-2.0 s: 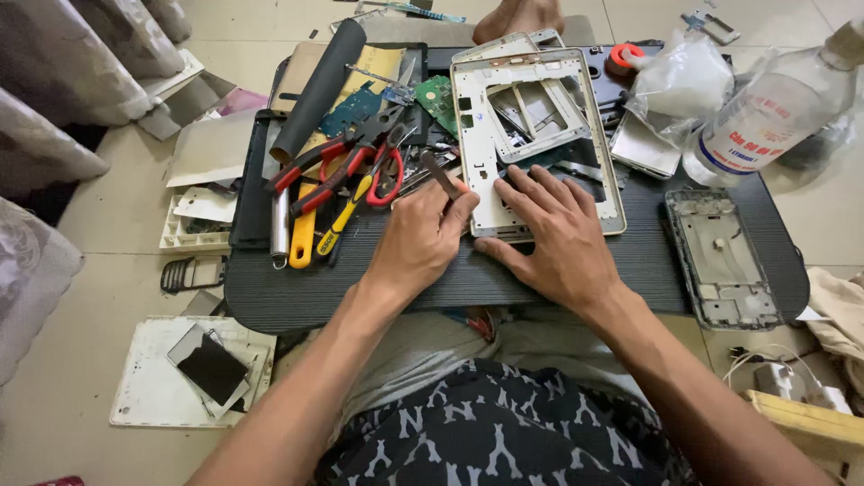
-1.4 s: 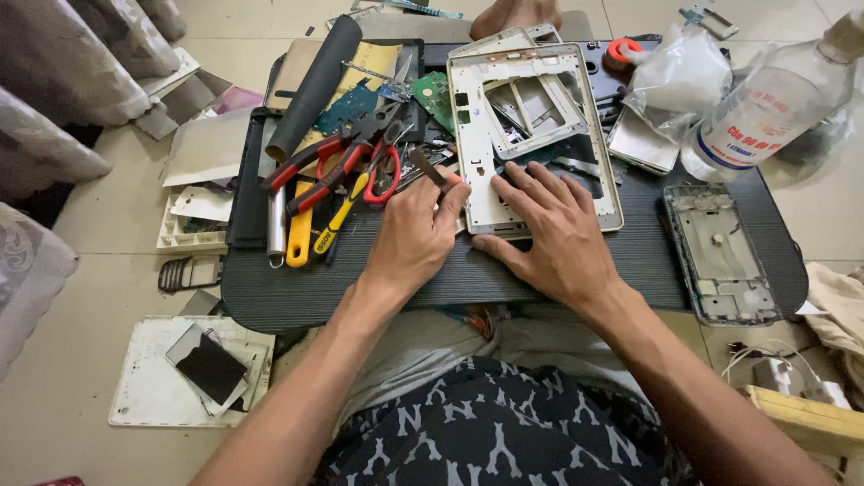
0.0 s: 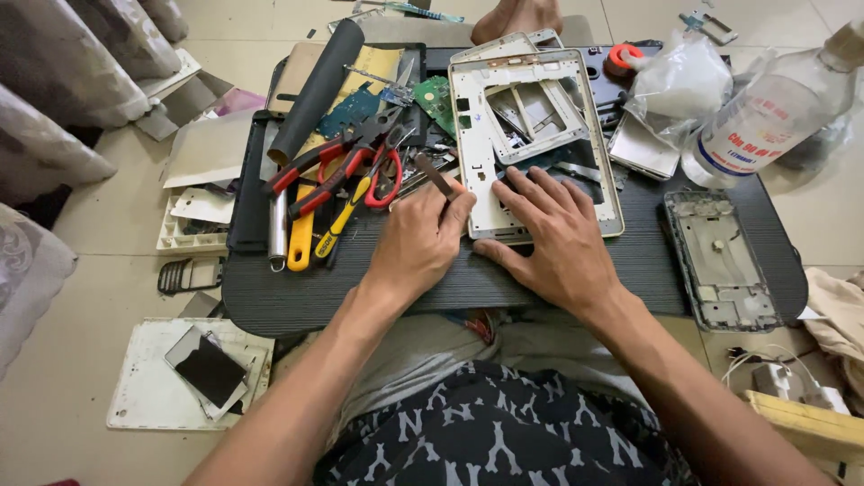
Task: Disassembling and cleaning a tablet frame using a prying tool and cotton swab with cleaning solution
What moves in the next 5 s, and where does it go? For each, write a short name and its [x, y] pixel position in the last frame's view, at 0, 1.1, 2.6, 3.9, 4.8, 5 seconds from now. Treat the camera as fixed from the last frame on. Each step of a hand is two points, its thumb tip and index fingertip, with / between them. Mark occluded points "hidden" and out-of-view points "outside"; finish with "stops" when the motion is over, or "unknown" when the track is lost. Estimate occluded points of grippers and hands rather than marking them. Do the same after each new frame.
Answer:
flat metal prying tool: [437, 180] [423, 177] [437, 158] [434, 149] stops
left hand: [472, 191]/[469, 206] [459, 187]/[456, 196] [476, 177]/[469, 193] [465, 172]/[455, 188] stops
right hand: [478, 245]/[491, 181] [471, 246]/[476, 197] [466, 250]/[481, 200] [469, 242]/[474, 190] stops

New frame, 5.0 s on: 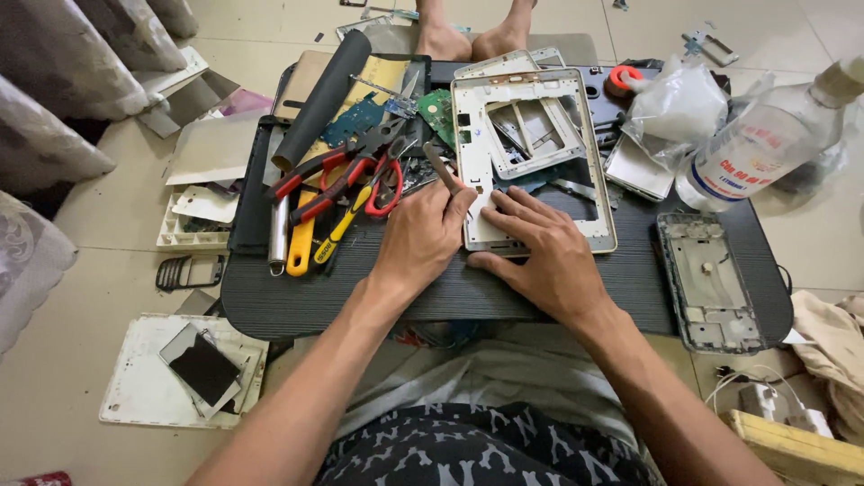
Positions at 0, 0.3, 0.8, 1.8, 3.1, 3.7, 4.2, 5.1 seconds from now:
large white tablet frame: [532, 159] [531, 159] [533, 160] [533, 162] [533, 165] [547, 134] [566, 133] [614, 126]
flat metal prying tool: [443, 170] [440, 168] [442, 167] [439, 166] [434, 172] [439, 179] [420, 179] [506, 288]
beige phone back cover: hidden hidden hidden hidden hidden hidden [473, 216] [475, 241]
blue circuit board: [527, 181] [527, 181] [527, 181] [527, 181] [527, 181] [527, 181] [518, 187] [505, 197]
left hand: [473, 190]/[464, 207] [474, 192]/[461, 205] [475, 193]/[461, 209] [471, 192]/[460, 207] [469, 188]/[462, 204] [479, 200]/[465, 210] [443, 184]/[453, 192] [482, 283]/[472, 276]
right hand: [472, 261]/[479, 210] [470, 259]/[479, 210] [471, 261]/[480, 209] [472, 261]/[479, 210] [569, 228]/[620, 210] [524, 216]/[531, 189] [589, 201]/[586, 195] [625, 202]/[623, 193]

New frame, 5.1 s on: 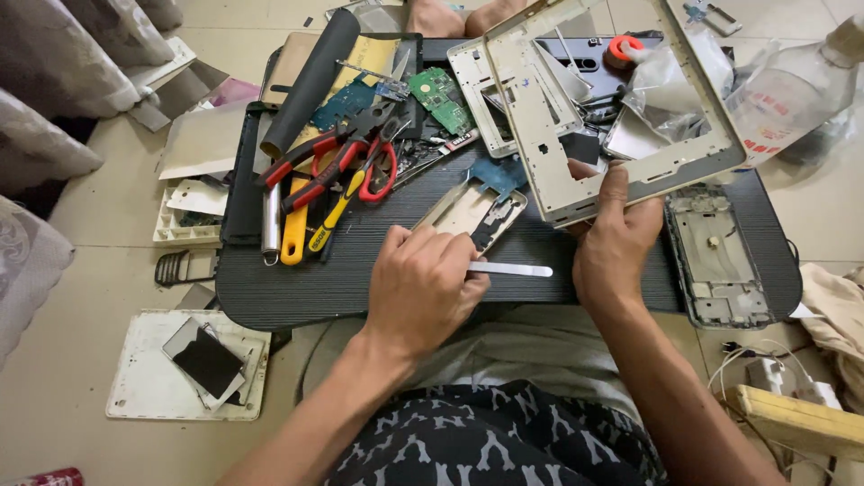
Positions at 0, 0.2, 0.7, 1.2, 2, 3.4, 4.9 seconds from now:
large white tablet frame: [610, 97] [613, 98] [610, 99] [607, 96] [607, 96] [621, 98] [541, 119]
flat metal prying tool: [502, 269] [504, 278] [495, 280] [444, 209] hidden [394, 177] [452, 182]
beige phone back cover: [468, 221] [469, 227] [474, 238] [464, 252] [463, 252] [404, 193] [330, 117]
blue circuit board: [498, 175] [498, 180] [509, 190] [532, 176] stops
left hand: [478, 264]/[467, 258] [481, 271]/[467, 270] [475, 280]/[465, 274] [437, 221]/[427, 222] [453, 232]/[425, 207] [429, 217]/[362, 199] [491, 189]/[490, 189]
right hand: [623, 176]/[620, 167] [622, 176]/[619, 168] [625, 173]/[624, 163] [617, 177]/[618, 168] [621, 173]/[620, 163] [621, 167]/[622, 160] [569, 174]/[581, 177]

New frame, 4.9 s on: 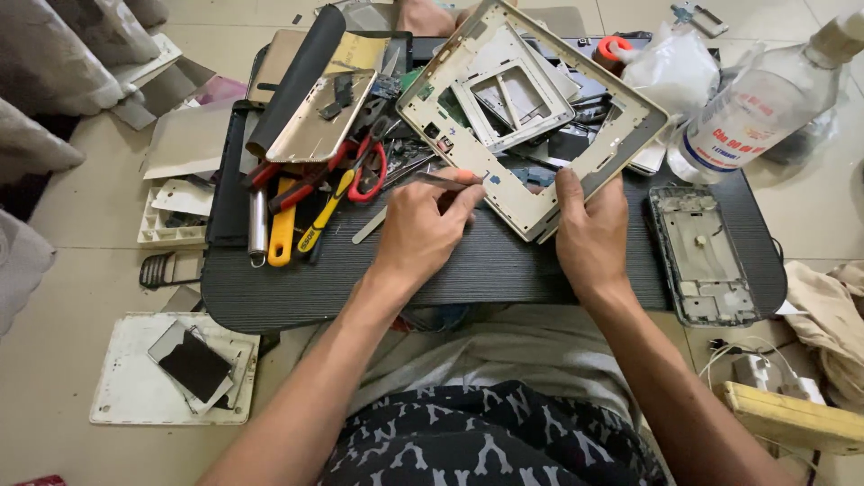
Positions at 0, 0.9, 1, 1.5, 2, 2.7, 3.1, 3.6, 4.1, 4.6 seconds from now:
large white tablet frame: [532, 119] [514, 130] [513, 130] [511, 130] [511, 126] [508, 130] stops
flat metal prying tool: [443, 182] [438, 175] [434, 173] [447, 177] [456, 180] [436, 173] [425, 169] [415, 161] [430, 165] [435, 170]
left hand: [482, 189]/[481, 189] [475, 184]/[470, 191] [471, 182]/[469, 189] [485, 189]/[479, 202] [493, 197]/[489, 203] [473, 186]/[470, 194] [473, 176]/[467, 184] [457, 173]/[455, 183] [464, 180]/[461, 186] [470, 184]/[468, 190]
right hand: [561, 174]/[572, 177] [527, 186]/[568, 173] [528, 184]/[567, 176] [533, 184]/[568, 179] [531, 185]/[567, 178] [527, 189]/[631, 140] [519, 195]/[581, 152] [492, 228]/[507, 209] stops

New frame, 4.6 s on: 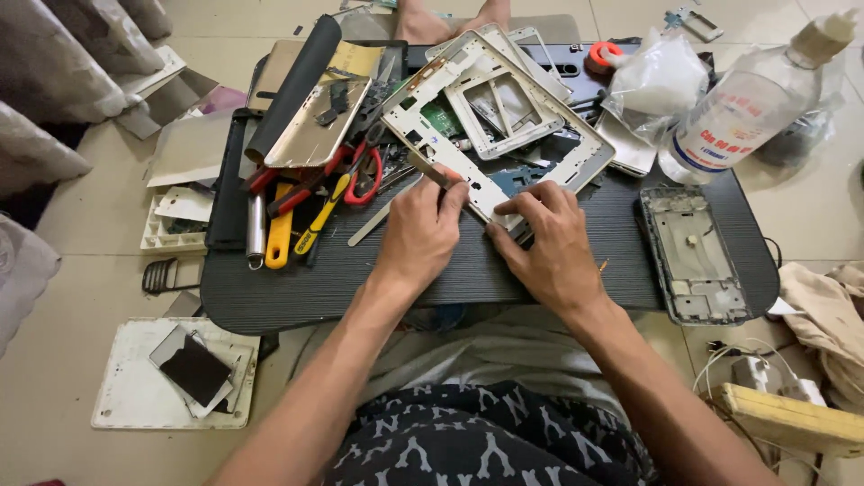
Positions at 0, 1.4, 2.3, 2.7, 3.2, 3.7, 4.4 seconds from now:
flat metal prying tool: [432, 171] [430, 172] [421, 168] [457, 216] [433, 225] stops
left hand: [467, 185]/[464, 191] [464, 184]/[462, 191] [459, 185]/[460, 204] [445, 234]/[447, 221] [409, 174]/[409, 166] [387, 177]/[394, 184] [410, 160]/[409, 167]
right hand: [490, 227]/[500, 215] [491, 226]/[500, 214] [489, 221]/[500, 211] [493, 228]/[480, 205] [490, 230]/[488, 216] [488, 228]/[490, 206] [491, 227]/[493, 211]

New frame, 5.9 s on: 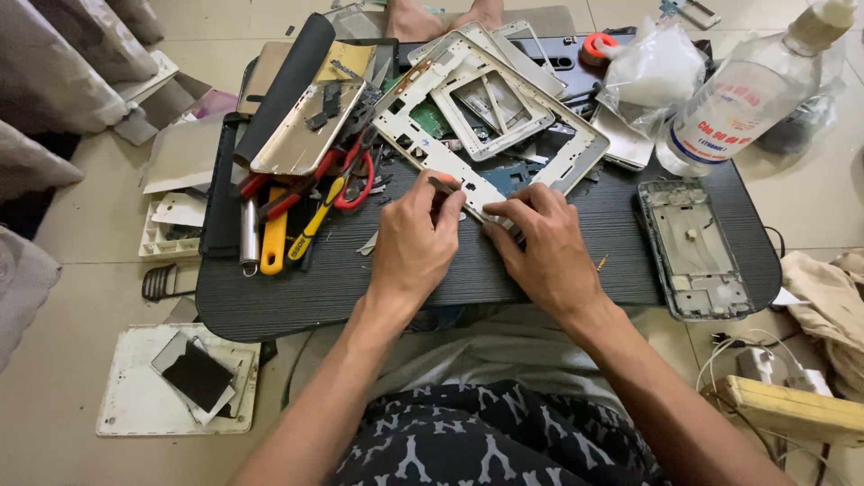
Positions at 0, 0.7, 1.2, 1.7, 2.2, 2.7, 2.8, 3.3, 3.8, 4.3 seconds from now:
right hand: [485, 224]/[486, 211] [486, 226]/[486, 212] [487, 225]/[486, 211] [487, 226]/[486, 211] [487, 226]/[487, 210] [486, 232]/[503, 183] [485, 231]/[502, 184] [485, 231]/[498, 187] stops

